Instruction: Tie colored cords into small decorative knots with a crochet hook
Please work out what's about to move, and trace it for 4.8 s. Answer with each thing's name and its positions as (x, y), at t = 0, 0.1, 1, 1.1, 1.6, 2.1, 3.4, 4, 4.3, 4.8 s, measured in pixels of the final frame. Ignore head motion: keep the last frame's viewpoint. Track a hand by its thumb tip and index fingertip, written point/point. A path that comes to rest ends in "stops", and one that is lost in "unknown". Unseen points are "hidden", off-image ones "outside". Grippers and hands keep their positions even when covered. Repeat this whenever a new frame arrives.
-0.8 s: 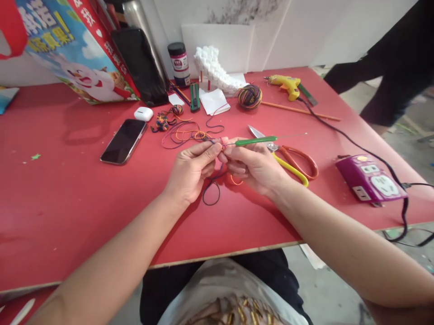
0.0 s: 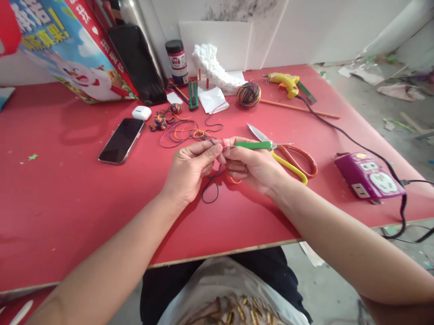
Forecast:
green-handled crochet hook: (254, 145) (255, 147) (253, 151) (255, 153) (255, 153) (257, 149) (247, 164) (244, 165) (244, 166) (240, 167)
left hand: (233, 145)/(224, 156) (232, 145)/(222, 158) (225, 143)/(223, 149) (225, 144)/(222, 149) (219, 147)/(219, 137) (216, 147)/(223, 135) (215, 140)/(219, 129) (215, 142)/(218, 130) (218, 144)/(219, 131) (219, 146)/(218, 141)
right hand: (220, 153)/(229, 153) (219, 153)/(227, 151) (215, 160)/(226, 155) (215, 163)/(225, 153) (223, 150)/(232, 149) (226, 146)/(235, 143) (223, 155)/(220, 152) (221, 156)/(216, 153) (220, 159)/(216, 155) (218, 159)/(215, 152)

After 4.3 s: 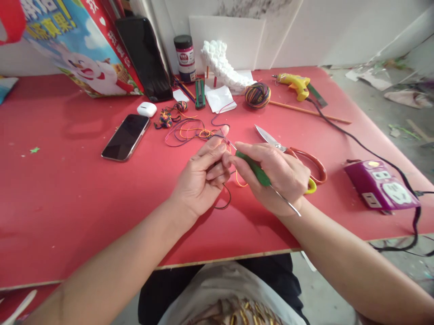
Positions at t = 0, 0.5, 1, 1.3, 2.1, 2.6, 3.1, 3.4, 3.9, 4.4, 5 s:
green-handled crochet hook: (256, 170) (252, 170) (250, 171) (258, 166) (268, 161) (273, 159) (283, 165) (288, 164) (284, 153) (279, 148) (275, 165)
multicolored cord: (227, 152) (228, 153) (229, 151) (229, 152) (220, 148) (216, 150) (222, 170) (225, 175) (227, 168) (224, 152) (227, 157)
left hand: (228, 145)/(229, 132) (229, 147)/(229, 142) (229, 146)/(230, 131) (230, 143)/(231, 142) (217, 145)/(227, 130) (215, 153)/(226, 140) (221, 177)/(233, 171) (227, 184)/(236, 183) (235, 173)/(240, 168) (230, 154)/(235, 154) (239, 159)/(230, 161)
right hand: (230, 161)/(227, 157) (228, 161)/(226, 154) (229, 157)/(229, 150) (233, 158)/(228, 152) (241, 157)/(238, 146) (244, 158)/(238, 155) (247, 173)/(244, 178) (255, 182)/(251, 179) (264, 154)/(257, 160) (254, 143)/(252, 145) (234, 161)/(236, 156)

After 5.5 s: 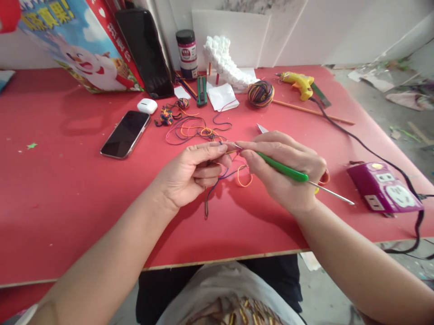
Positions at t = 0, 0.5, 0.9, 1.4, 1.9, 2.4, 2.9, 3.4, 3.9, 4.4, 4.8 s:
green-handled crochet hook: (281, 167) (285, 155) (284, 158) (291, 156) (310, 151) (299, 157) (290, 164) (294, 164) (285, 167) (283, 169) (292, 163)
multicolored cord: (227, 153) (231, 153) (231, 154) (230, 153) (239, 159) (235, 163) (229, 160) (233, 154) (229, 154) (231, 155) (234, 156)
left hand: (230, 149)/(234, 152) (230, 144)/(235, 146) (232, 145)/(240, 147) (226, 141)/(232, 145) (226, 138)/(216, 137) (249, 164)/(248, 169) (224, 136)/(241, 139) (246, 153)/(242, 139) (240, 147)/(244, 143) (243, 159)/(243, 139) (244, 157)/(244, 142)
right hand: (243, 153)/(232, 151) (246, 144)/(239, 146) (245, 146)/(235, 146) (251, 143)/(242, 147) (263, 138)/(254, 143) (255, 151)/(249, 158) (243, 157)/(237, 159) (246, 155)/(239, 155) (244, 157)/(235, 154) (244, 159)/(233, 155) (245, 157)/(237, 160)

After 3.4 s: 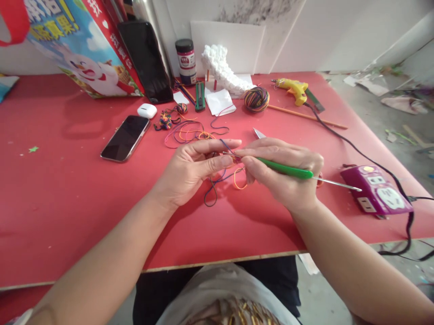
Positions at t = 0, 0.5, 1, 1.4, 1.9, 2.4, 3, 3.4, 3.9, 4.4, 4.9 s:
green-handled crochet hook: (284, 169) (277, 171) (275, 173) (283, 168) (283, 166) (275, 170) (260, 179) (253, 185) (254, 178) (273, 165) (274, 161)
left hand: (240, 158)/(237, 145) (234, 152)/(239, 148) (238, 164)/(238, 144) (239, 162)/(239, 147) (240, 159)/(240, 151) (236, 154)/(233, 150) (233, 152)/(229, 141) (231, 152)/(228, 141) (238, 150)/(231, 140) (226, 151)/(227, 148) (225, 150)/(231, 137)
right hand: (240, 160)/(233, 159) (239, 161)/(230, 159) (239, 163)/(228, 160) (240, 162)/(231, 164) (242, 161)/(236, 171) (242, 160)/(231, 168) (235, 170)/(225, 167) (236, 169)/(216, 159) (236, 165)/(221, 158) (244, 158)/(233, 161) (247, 155)/(237, 156)

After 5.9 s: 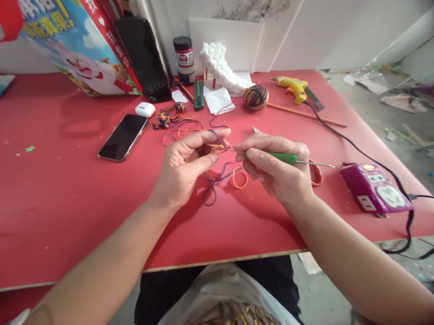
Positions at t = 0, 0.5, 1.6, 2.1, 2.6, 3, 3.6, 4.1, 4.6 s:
green-handled crochet hook: (273, 157) (276, 157) (267, 161) (274, 157) (274, 159) (272, 159) (265, 151) (263, 150) (262, 151)
multicolored cord: (219, 151) (226, 156) (221, 152) (220, 152) (221, 156) (220, 153) stops
left hand: (225, 153)/(229, 134) (230, 151)/(230, 142) (238, 147)/(234, 129) (221, 146)/(231, 140) (237, 158)/(232, 140) (241, 157)/(232, 135) (239, 156)/(232, 131) (232, 151)/(227, 138) (230, 153)/(227, 133)
right hand: (246, 152)/(238, 147) (247, 152)/(239, 152) (240, 151)/(231, 145) (243, 152)/(233, 148) (243, 157)/(232, 150) (242, 156)/(232, 150) (243, 148)/(238, 145) stops

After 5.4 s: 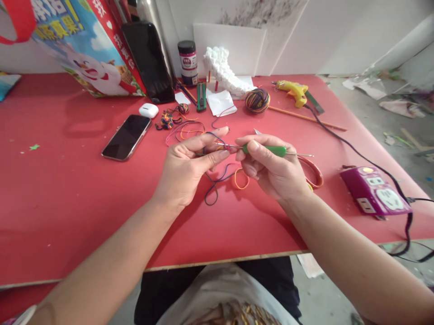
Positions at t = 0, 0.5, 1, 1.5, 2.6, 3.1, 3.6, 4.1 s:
green-handled crochet hook: (266, 150) (265, 153) (266, 155) (262, 152) (250, 167) (245, 176) (243, 176) (247, 173)
multicolored cord: (225, 151) (226, 152) (226, 152) (223, 150) (219, 150) (216, 150) stops
left hand: (235, 153)/(228, 135) (232, 142)/(226, 134) (234, 151)/(226, 132) (234, 148)/(221, 119) (233, 150)/(220, 119) (233, 153)/(222, 127) (229, 152)/(221, 128) (227, 148)/(218, 127)
right hand: (245, 143)/(238, 142) (243, 148)/(238, 145) (245, 148)/(238, 150) (251, 145)/(237, 140) (233, 161)/(218, 149) (228, 174)/(215, 149) (231, 178)/(213, 156) (234, 172)/(216, 152)

